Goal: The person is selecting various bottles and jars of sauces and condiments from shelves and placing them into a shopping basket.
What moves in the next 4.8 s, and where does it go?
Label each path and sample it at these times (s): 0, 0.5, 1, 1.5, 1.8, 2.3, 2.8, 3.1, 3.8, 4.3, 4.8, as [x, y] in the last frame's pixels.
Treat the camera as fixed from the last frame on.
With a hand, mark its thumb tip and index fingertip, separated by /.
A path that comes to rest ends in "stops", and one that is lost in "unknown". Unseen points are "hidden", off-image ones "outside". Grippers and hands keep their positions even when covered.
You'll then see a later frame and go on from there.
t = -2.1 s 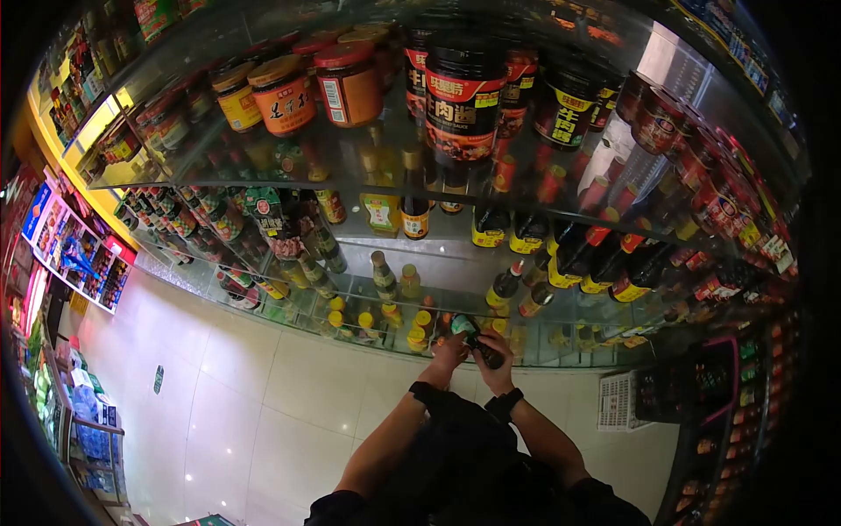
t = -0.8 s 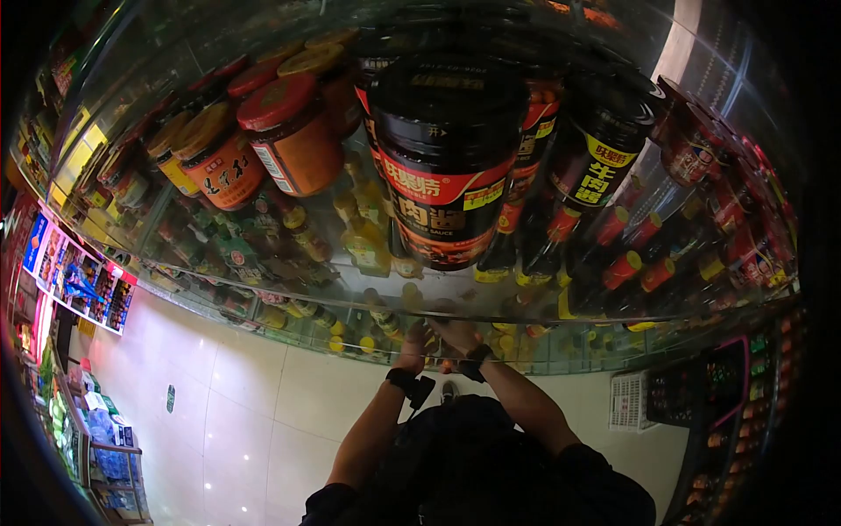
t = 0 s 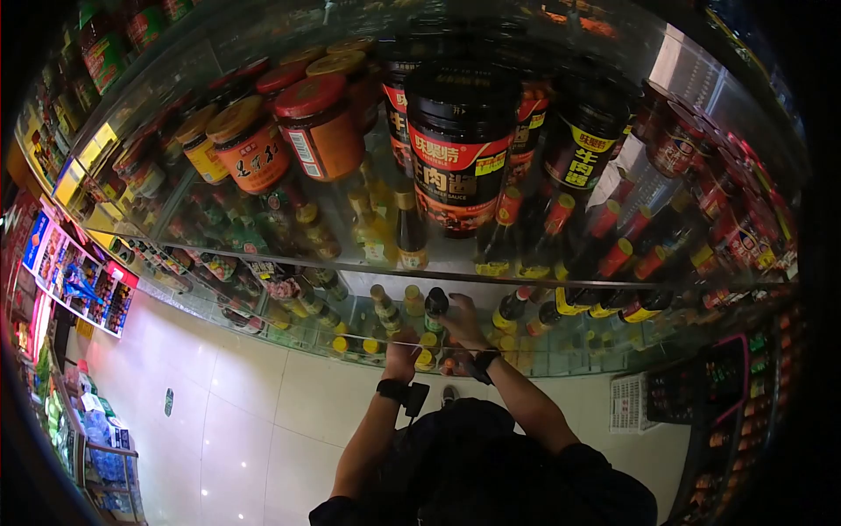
left hand: [404, 331]/[412, 326] [443, 394]/[438, 399] [497, 399]/[501, 398] [599, 435]/[601, 435] [635, 449]/[634, 451] [700, 425]/[698, 428] [713, 378]/[711, 381] [715, 355]/[713, 358] [714, 368]/[713, 366] [718, 361]/[717, 361] [722, 349]/[722, 352]
right hand: [440, 313]/[453, 293] [493, 401]/[494, 398] [535, 422]/[533, 420] [609, 467]/[607, 465] [623, 488]/[621, 486] [670, 478]/[669, 477] [715, 415]/[713, 414] [725, 366]/[724, 365] [689, 348]/[688, 343] [711, 344]/[711, 343] [756, 316]/[756, 319]

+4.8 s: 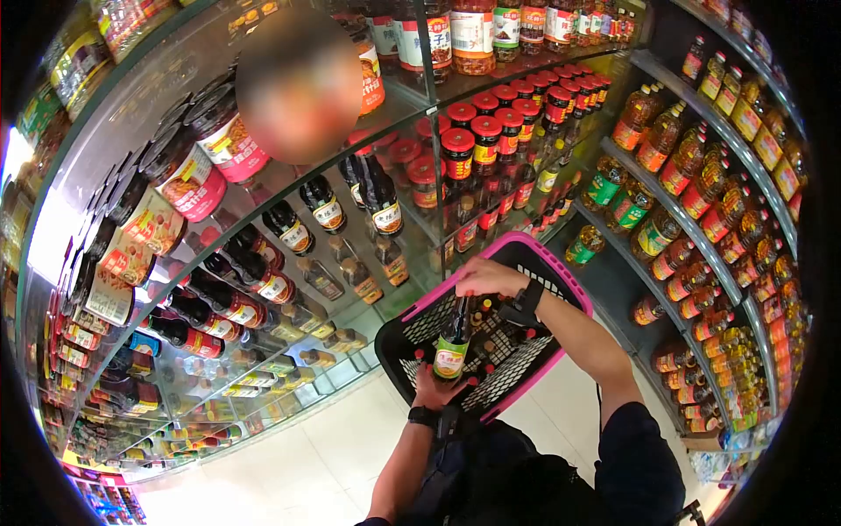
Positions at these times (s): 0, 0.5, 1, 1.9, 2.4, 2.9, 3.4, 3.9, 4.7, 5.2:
tall dark sauce bottle with red cap and green label: [453, 342] [442, 363] [447, 396] [452, 424] [349, 459] [235, 472] [165, 412] [161, 372] [157, 364] [150, 368]
left hand: [429, 360]/[447, 357] [422, 378]/[439, 371] [419, 410]/[436, 402] [424, 439]/[439, 430] [332, 474]/[346, 465] [243, 490]/[247, 480] [175, 438]/[178, 430] [160, 386]/[165, 375] [150, 378]/[154, 367] [152, 379]/[157, 365]
right hand: [458, 289]/[473, 291] [449, 300]/[447, 309] [462, 353]/[456, 359] [454, 400]/[448, 403] [327, 438]/[324, 444] [190, 463]/[191, 459] [122, 402]/[123, 399] [121, 365]/[121, 362] [121, 358]/[122, 347] [130, 373]/[129, 348]

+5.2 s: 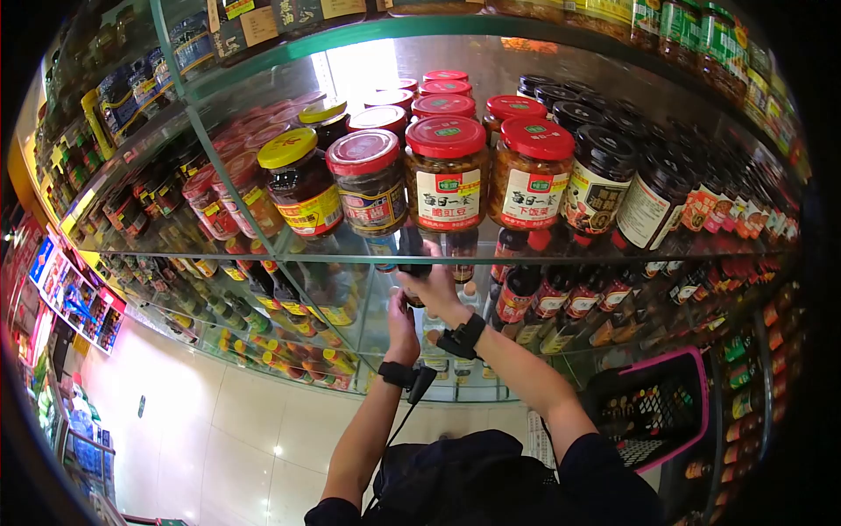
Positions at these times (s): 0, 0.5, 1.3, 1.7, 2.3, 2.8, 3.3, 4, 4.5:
left hand: [394, 292]/[409, 281] [386, 325]/[390, 316] [438, 464]/[442, 463] [489, 481]/[496, 481] [566, 469]/[571, 470] [623, 448]/[628, 449] [658, 415]/[658, 417] [635, 424]/[636, 422] [636, 444]/[634, 444]
right hand: [400, 269]/[418, 241] [444, 319]/[448, 303] [535, 459]/[530, 460] [574, 494]/[570, 495] [626, 488]/[624, 488] [674, 455]/[674, 453] [692, 452]/[692, 450] [696, 380]/[694, 381] [631, 410]/[632, 404]

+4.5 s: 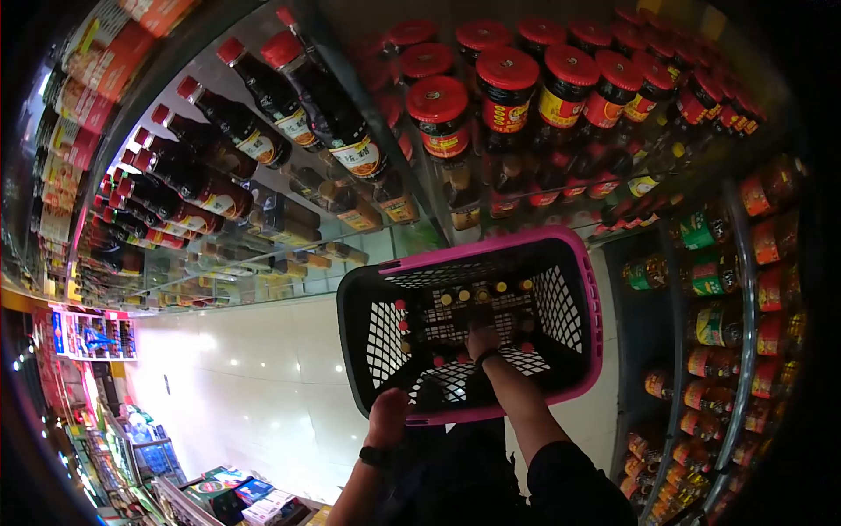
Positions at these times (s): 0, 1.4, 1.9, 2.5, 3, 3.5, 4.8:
clear square bottle with yellow and white label: hidden [448, 383] [465, 389] [459, 396] [396, 431] [305, 452] [211, 362]
left hand: [406, 404]/[403, 402] [382, 362]/[411, 358] [410, 379]/[437, 371] [401, 398]/[421, 392] [341, 424]/[363, 420] [266, 449]/[283, 445] [194, 367]/[203, 360]
right hand: [469, 334]/[477, 325] [533, 366]/[529, 368] [529, 362]/[520, 361] [512, 364]/[499, 361] [455, 409]/[439, 406] [328, 442]/[328, 433] [218, 333]/[219, 334]

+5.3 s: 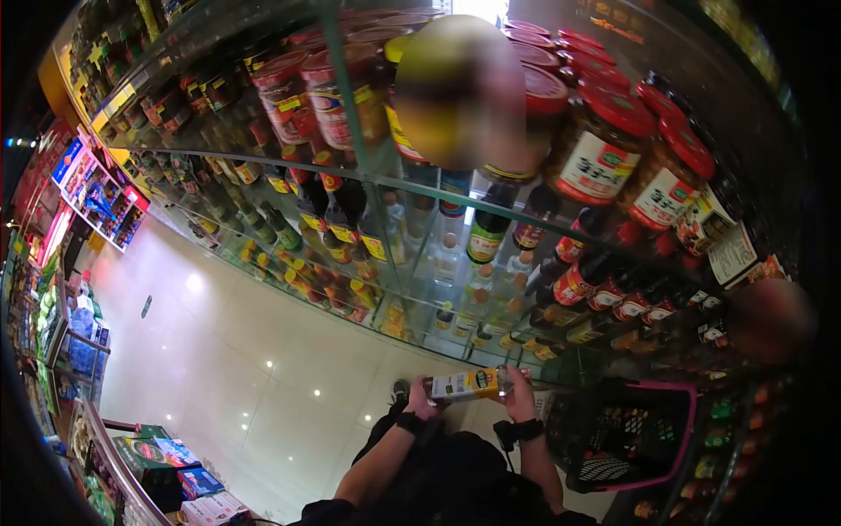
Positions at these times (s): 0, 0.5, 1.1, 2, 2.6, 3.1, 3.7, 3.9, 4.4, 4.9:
clear square bottle with yellow and white label: [468, 384] [458, 351] [445, 333] [444, 308] [445, 305] [443, 301] [431, 294] stops
left hand: [425, 373]/[441, 374] [436, 337]/[446, 339] [431, 304]/[447, 310] [430, 293]/[449, 298] [444, 300]/[454, 295] [450, 304]/[456, 299] [436, 299]/[449, 298] [424, 297]/[440, 301] [422, 330]/[430, 330] [435, 352]/[441, 352]
right hand: [510, 365]/[505, 363] [470, 343]/[477, 335] [426, 331]/[442, 314] [427, 293]/[437, 279] [425, 278]/[435, 267] [425, 274]/[437, 257] [430, 275]/[442, 257] [440, 286]/[447, 274] [444, 339]/[437, 339] [463, 378]/[456, 376]

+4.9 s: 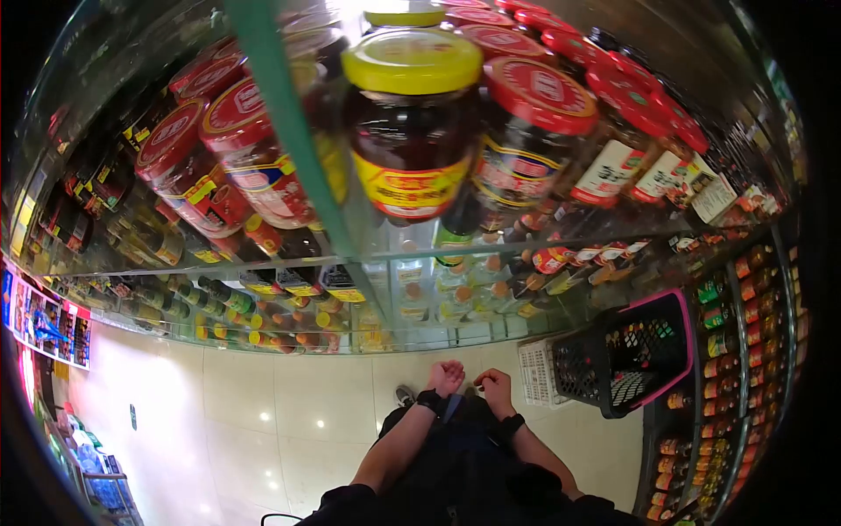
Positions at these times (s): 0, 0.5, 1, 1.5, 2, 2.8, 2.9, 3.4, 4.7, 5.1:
left hand: [444, 361]/[450, 358] [460, 387]/[465, 383] [495, 431]/[500, 426] [551, 462]/[555, 459] [603, 420]/[608, 415] [644, 364]/[648, 363] [644, 365]/[646, 367] [642, 364]/[644, 364] [664, 345]/[664, 342] [659, 351]/[665, 346]
right hand: [485, 376]/[477, 377] [504, 385]/[499, 389] [535, 418]/[532, 421] [598, 438]/[594, 442] [645, 407]/[642, 409] [665, 331]/[664, 328] [659, 328]/[658, 325] [643, 325]/[643, 323] [711, 307]/[706, 307] [694, 300]/[695, 304]

